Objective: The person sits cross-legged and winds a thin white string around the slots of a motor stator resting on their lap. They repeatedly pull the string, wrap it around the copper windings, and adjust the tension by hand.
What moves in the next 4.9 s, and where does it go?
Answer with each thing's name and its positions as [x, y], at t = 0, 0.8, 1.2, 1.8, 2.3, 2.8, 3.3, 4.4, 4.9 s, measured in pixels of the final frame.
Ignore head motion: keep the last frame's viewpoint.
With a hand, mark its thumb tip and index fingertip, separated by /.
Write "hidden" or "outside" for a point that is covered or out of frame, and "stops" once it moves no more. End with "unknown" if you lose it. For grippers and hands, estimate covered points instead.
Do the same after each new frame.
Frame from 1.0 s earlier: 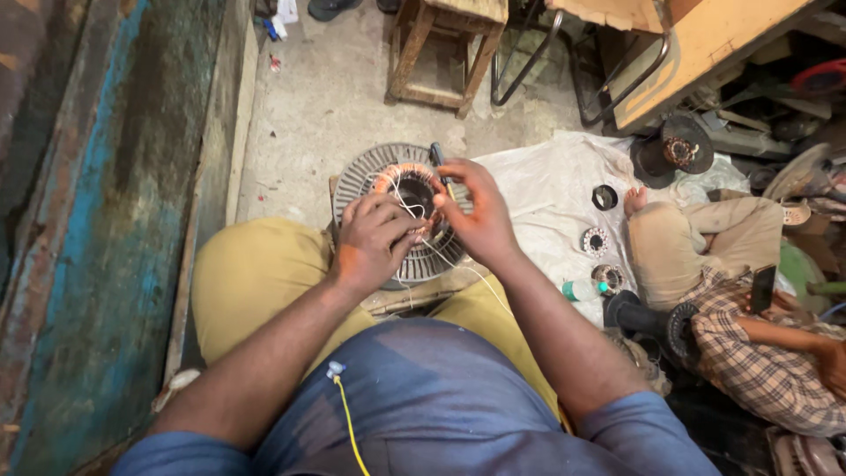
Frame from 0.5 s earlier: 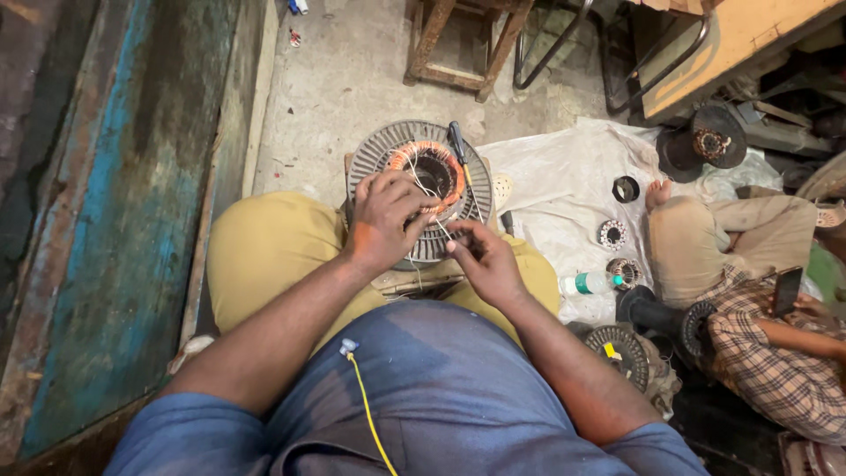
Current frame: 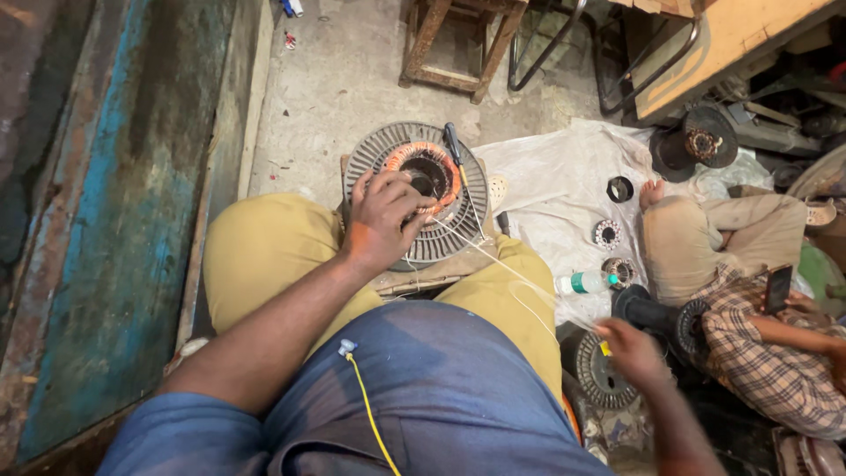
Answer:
thin white string: [500, 262] [441, 231] [503, 269] [487, 255] [485, 265] [489, 272] [491, 272] [463, 286] [460, 279]
left hand: [426, 219]/[431, 204] [424, 215]/[427, 202] [410, 218]/[412, 201] [403, 226]/[397, 205] [408, 227]/[414, 199] [414, 225]/[408, 211] [412, 220]/[408, 212] [423, 276]/[419, 270] [425, 264]/[417, 263]
right hand: [592, 330]/[593, 325] [442, 244]/[443, 234] [447, 249]/[444, 244] [431, 209]/[421, 220] [432, 220]/[422, 229] [431, 225]/[424, 234] [426, 232]/[420, 241] [514, 286]/[521, 268] [479, 235]/[496, 213]

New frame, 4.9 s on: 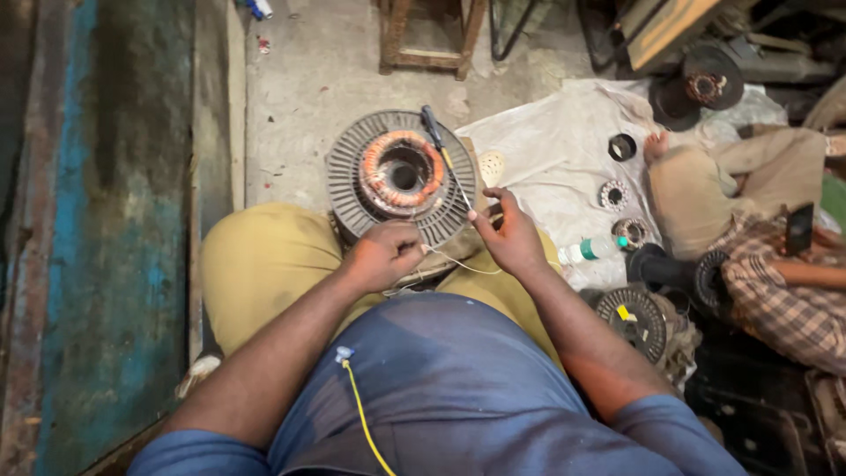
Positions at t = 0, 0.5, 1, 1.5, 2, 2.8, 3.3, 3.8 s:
black and yellow screwdriver: [446, 156] [461, 156] [495, 226] [480, 202] [515, 187] [486, 219] [438, 214] [496, 206]
right hand: [471, 215]/[486, 190] [481, 207]/[471, 195] [540, 222]/[530, 209] [503, 205]/[494, 196] [545, 219]/[530, 191] [486, 222]/[479, 201] [468, 225]/[461, 208] [500, 214]/[490, 190]

